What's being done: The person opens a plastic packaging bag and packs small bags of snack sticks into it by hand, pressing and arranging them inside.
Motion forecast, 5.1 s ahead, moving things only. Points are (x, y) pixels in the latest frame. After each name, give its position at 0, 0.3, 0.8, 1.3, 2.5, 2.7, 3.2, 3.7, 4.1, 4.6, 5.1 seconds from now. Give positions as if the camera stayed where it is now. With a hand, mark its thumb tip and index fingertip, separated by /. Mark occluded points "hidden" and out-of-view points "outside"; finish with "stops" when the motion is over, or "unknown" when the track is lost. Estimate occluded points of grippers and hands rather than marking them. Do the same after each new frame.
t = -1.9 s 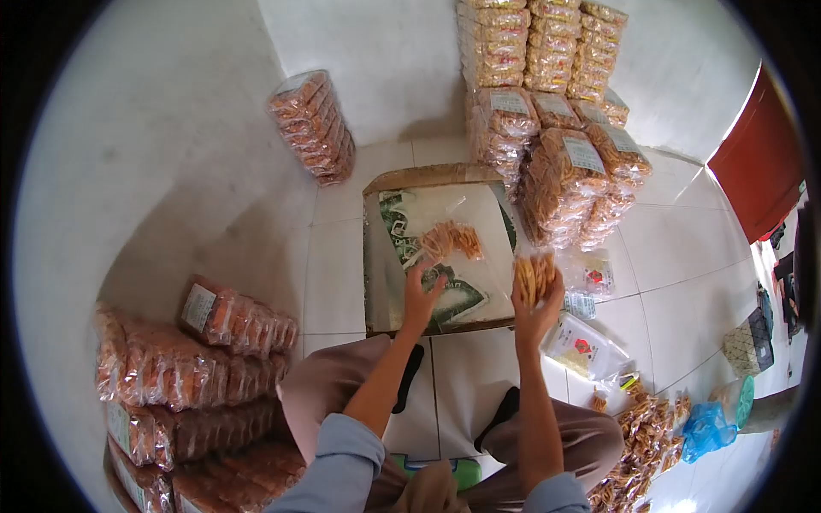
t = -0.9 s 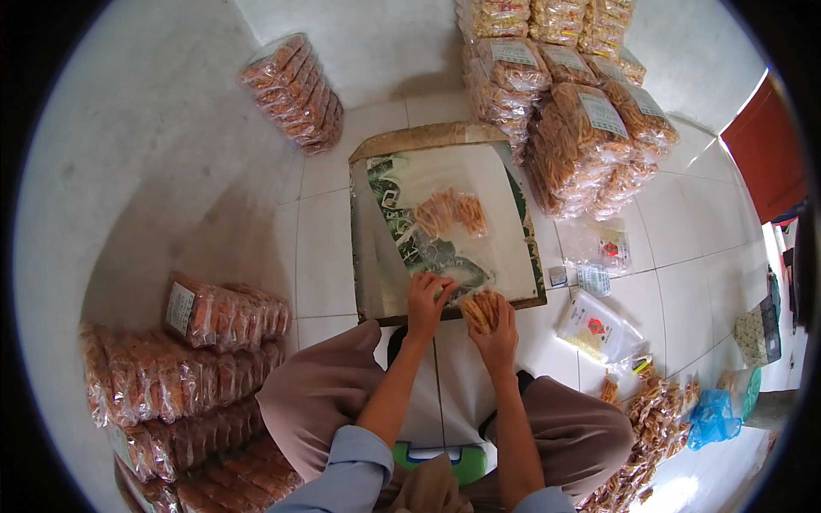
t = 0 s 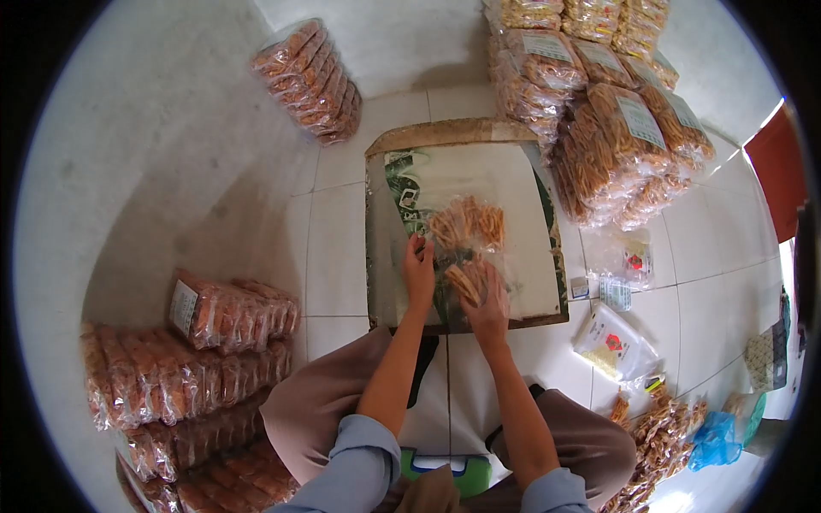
clear plastic packaging bag: (470, 250) (474, 249) (479, 248) (471, 239) (474, 237) (473, 235) (473, 234) (472, 233) (469, 232) (467, 236) (474, 235)
bunch of small snack stick bags: (467, 281) (464, 283) (470, 268) (454, 248) (459, 245) (454, 237) (454, 235) (453, 230) (449, 224) (446, 220) (458, 221)
left hand: (423, 238)/(419, 230) (443, 233)/(443, 234) (452, 240)/(450, 232) (462, 244)/(437, 228) (458, 229)/(450, 222) (464, 241)/(442, 228) (467, 244)/(441, 232) (464, 243)/(447, 227) (446, 238)/(432, 226) (444, 243)/(424, 225) (453, 208)/(417, 189)
right hand: (463, 295)/(488, 263) (463, 300)/(481, 263) (466, 282)/(491, 250) (450, 267)/(479, 235) (451, 260)/(481, 230) (456, 253)/(479, 227) (465, 265)/(479, 234) (463, 258)/(474, 241) (465, 256)/(471, 245) (459, 259)/(458, 249) (500, 270)/(512, 254)

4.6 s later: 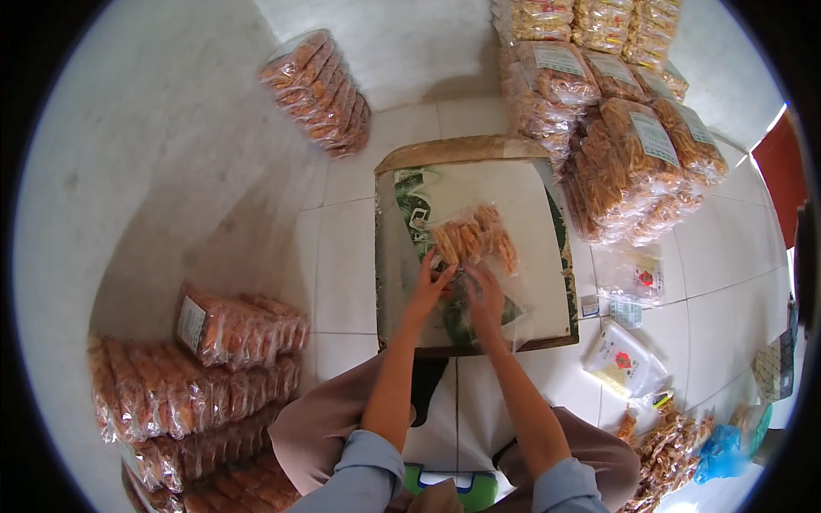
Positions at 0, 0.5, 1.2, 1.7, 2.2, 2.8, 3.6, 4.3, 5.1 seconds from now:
clear plastic packaging bag: (478, 258) (485, 257) (486, 248) (489, 237) (475, 234) stops
bunch of small snack stick bags: (457, 241) (469, 243) (471, 233) (472, 228) (458, 232) stops
small bag of snack sticks: hidden hidden hidden hidden hidden hidden (656, 424) (734, 415) (550, 303)
left hand: (455, 266)/(435, 246) (464, 230)/(427, 209) (480, 231)/(476, 205) (483, 222)/(475, 194) (668, 339)/(673, 319) (675, 424)/(675, 419) (659, 422)/(657, 410) (736, 400)/(736, 378) (489, 314)/(443, 273)
right hand: (470, 282)/(469, 272) (511, 293)/(523, 277) (503, 256)/(505, 243) (508, 258)/(512, 232) (670, 378)/(672, 366) (666, 468)/(669, 462) (658, 425)/(664, 418) (738, 434)/(744, 404) (544, 316)/(562, 292)

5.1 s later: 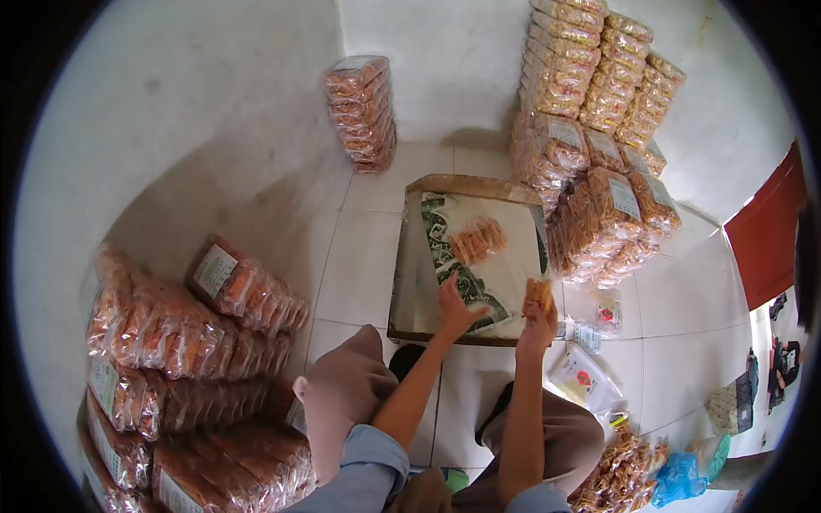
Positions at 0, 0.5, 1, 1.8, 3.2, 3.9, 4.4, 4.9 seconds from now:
clear plastic packaging bag: (482, 251) (485, 258) (485, 255) (486, 263) (480, 279) (481, 287) (487, 287) (488, 286)
small bag of snack sticks: (538, 298) (527, 327) (508, 309) (506, 264) (498, 264) (499, 271) (506, 274) (503, 279)
left hand: (488, 307)/(457, 271) (529, 293)/(531, 272) (521, 274)/(525, 256) (504, 231)/(502, 229) (490, 236)/(486, 229) (487, 238)/(485, 234) (490, 251)/(489, 235) (489, 253)/(487, 239)
right hand: (533, 305)/(546, 292) (528, 332)/(538, 324) (508, 316)/(513, 300) (511, 281)/(513, 260) (501, 287)/(506, 281) (485, 288)/(490, 280) (498, 278)/(500, 277) (518, 302)/(522, 299)

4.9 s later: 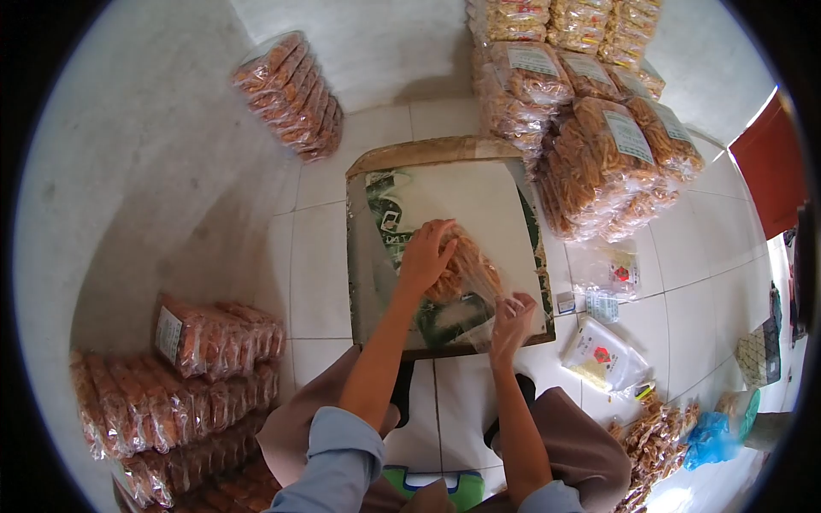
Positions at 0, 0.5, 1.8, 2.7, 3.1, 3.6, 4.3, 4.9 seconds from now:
clear plastic packaging bag: (467, 277) (461, 278) (455, 291) (456, 306) (457, 298) (460, 296) (461, 278) (459, 267)
left hand: (455, 242)/(450, 222) (471, 234)/(464, 237) (441, 231)/(431, 237) (477, 266)/(472, 264) (449, 252)/(437, 258) (451, 252)/(437, 245) (456, 232)/(431, 213) (442, 245)/(433, 222)
right hand: (504, 298)/(509, 293) (500, 284)/(501, 269) (486, 283)/(487, 271) (485, 289)/(485, 281) (485, 283)/(488, 279) (485, 282)/(490, 272) (477, 287)/(484, 276) (449, 290)/(457, 276)

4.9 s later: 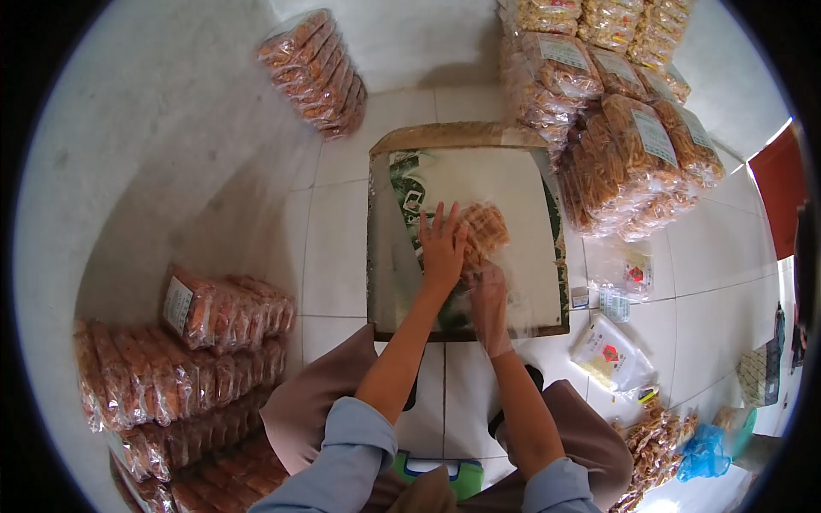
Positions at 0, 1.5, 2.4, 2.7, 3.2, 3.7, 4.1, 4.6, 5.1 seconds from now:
clear plastic packaging bag: (481, 251) (482, 248) (485, 249) (497, 257) (497, 263) (494, 260) (492, 267) (489, 266) (484, 266)
left hand: (465, 228)/(457, 204) (446, 232)/(433, 213) (447, 254)/(439, 242) (494, 224)/(493, 209) (509, 228)/(508, 210) (511, 227)/(498, 208) (530, 238)/(524, 215) (526, 239)/(530, 215) (522, 249)/(530, 231)
right hand: (469, 274)/(478, 260) (465, 269)/(464, 262) (473, 281)/(470, 266) (497, 278)/(516, 264) (517, 268)/(520, 256) (506, 273)/(512, 262) (507, 288)/(520, 272) (497, 299)/(516, 272) (495, 287)/(513, 257)

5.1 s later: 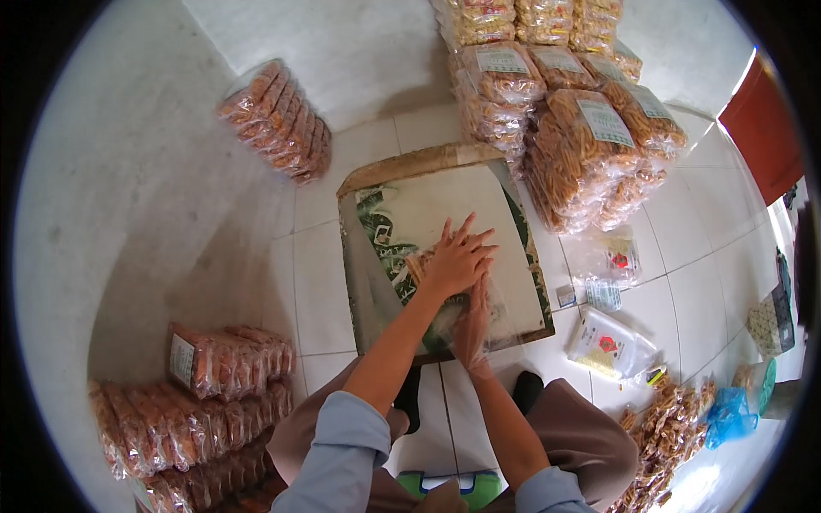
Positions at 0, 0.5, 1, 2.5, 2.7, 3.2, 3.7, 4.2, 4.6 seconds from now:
left hand: (490, 262)/(495, 244) (493, 268)/(494, 260) (480, 244)/(459, 218) (461, 255)/(459, 236) (450, 241)/(443, 224) (451, 246)/(443, 232) (462, 250)/(446, 222) (455, 257)/(453, 227) (464, 262)/(471, 235)
right hand: (470, 304)/(481, 272) (469, 305)/(487, 275) (474, 302)/(487, 274) (472, 290)/(477, 282) (469, 303)/(481, 290) (453, 298)/(454, 291) (447, 293)/(453, 288) (440, 297)/(437, 292) (461, 304)/(468, 281)

